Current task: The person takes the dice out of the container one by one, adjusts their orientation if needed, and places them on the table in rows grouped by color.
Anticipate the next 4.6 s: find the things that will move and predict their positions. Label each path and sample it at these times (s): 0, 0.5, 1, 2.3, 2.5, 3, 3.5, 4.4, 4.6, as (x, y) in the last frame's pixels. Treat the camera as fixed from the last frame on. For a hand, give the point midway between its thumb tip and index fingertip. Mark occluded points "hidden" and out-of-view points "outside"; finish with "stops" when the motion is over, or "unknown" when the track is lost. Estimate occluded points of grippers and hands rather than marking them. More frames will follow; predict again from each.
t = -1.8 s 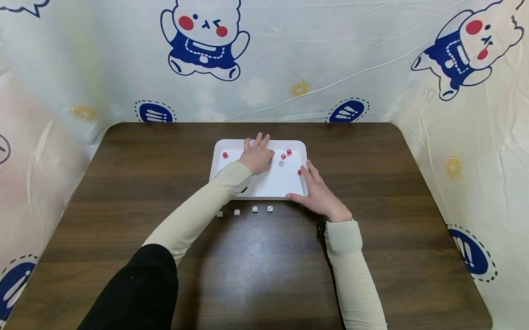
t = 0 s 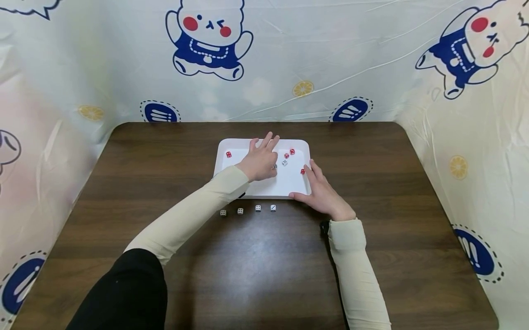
white die: (275, 167) (278, 171) (281, 177) (288, 198) (288, 200) (287, 204) (287, 206) stops
left hand: (265, 169) (269, 173) (273, 177) (279, 199) (279, 201) (279, 205) stops

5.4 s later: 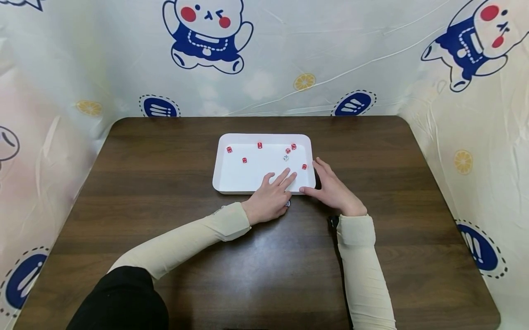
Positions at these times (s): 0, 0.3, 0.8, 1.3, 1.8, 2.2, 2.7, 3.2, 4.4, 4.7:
left hand: (280, 203) (280, 203) (281, 202) (277, 184) (273, 158) (271, 150) (275, 156) (278, 156) (282, 158) (282, 158)

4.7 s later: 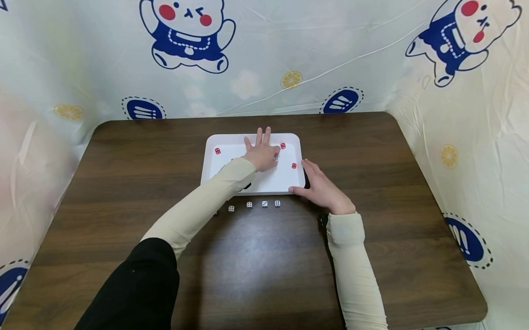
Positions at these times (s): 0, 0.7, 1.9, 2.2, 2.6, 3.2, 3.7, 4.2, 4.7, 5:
white die: (276, 156) (275, 157) (274, 158) (274, 158) (274, 158) (272, 158) (270, 160) (275, 165) (282, 174) (286, 179)
left hand: (270, 158) (269, 159) (268, 159) (268, 159) (268, 160) (266, 158) (266, 160) (269, 165) (275, 175) (280, 179)

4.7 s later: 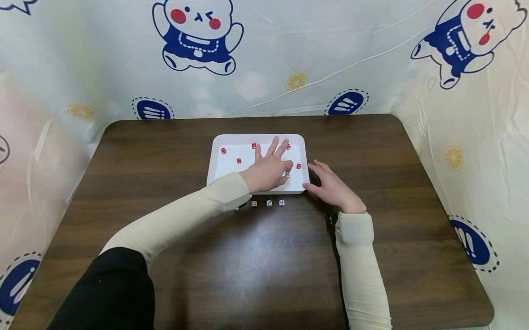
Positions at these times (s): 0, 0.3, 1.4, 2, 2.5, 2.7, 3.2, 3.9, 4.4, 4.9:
white die: (287, 173) (291, 178) (297, 197) (296, 203) stops
left hand: (280, 175) (285, 179) (290, 198) (290, 202) unknown

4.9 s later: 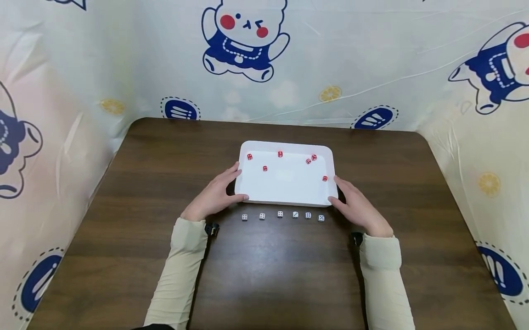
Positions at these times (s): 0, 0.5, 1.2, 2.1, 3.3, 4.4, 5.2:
red die: (325, 179) (325, 179) (325, 179) (324, 180) (321, 173) (268, 200) (248, 220)
right hand: (325, 188) (322, 181) (319, 179) (317, 183) (315, 177) (260, 204) (240, 225)

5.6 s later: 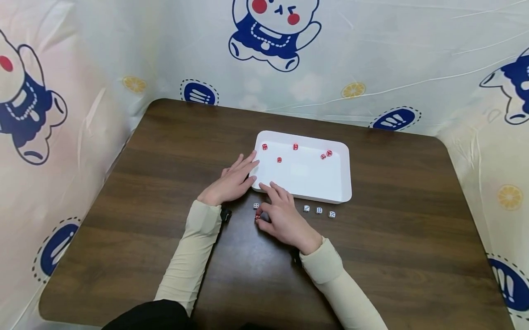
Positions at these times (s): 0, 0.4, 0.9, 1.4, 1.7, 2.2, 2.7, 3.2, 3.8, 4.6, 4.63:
right hand: (250, 219) (247, 221) (247, 225) (247, 225) (246, 224) (247, 224) (247, 220) (253, 204) (270, 158) (261, 148) (261, 148)

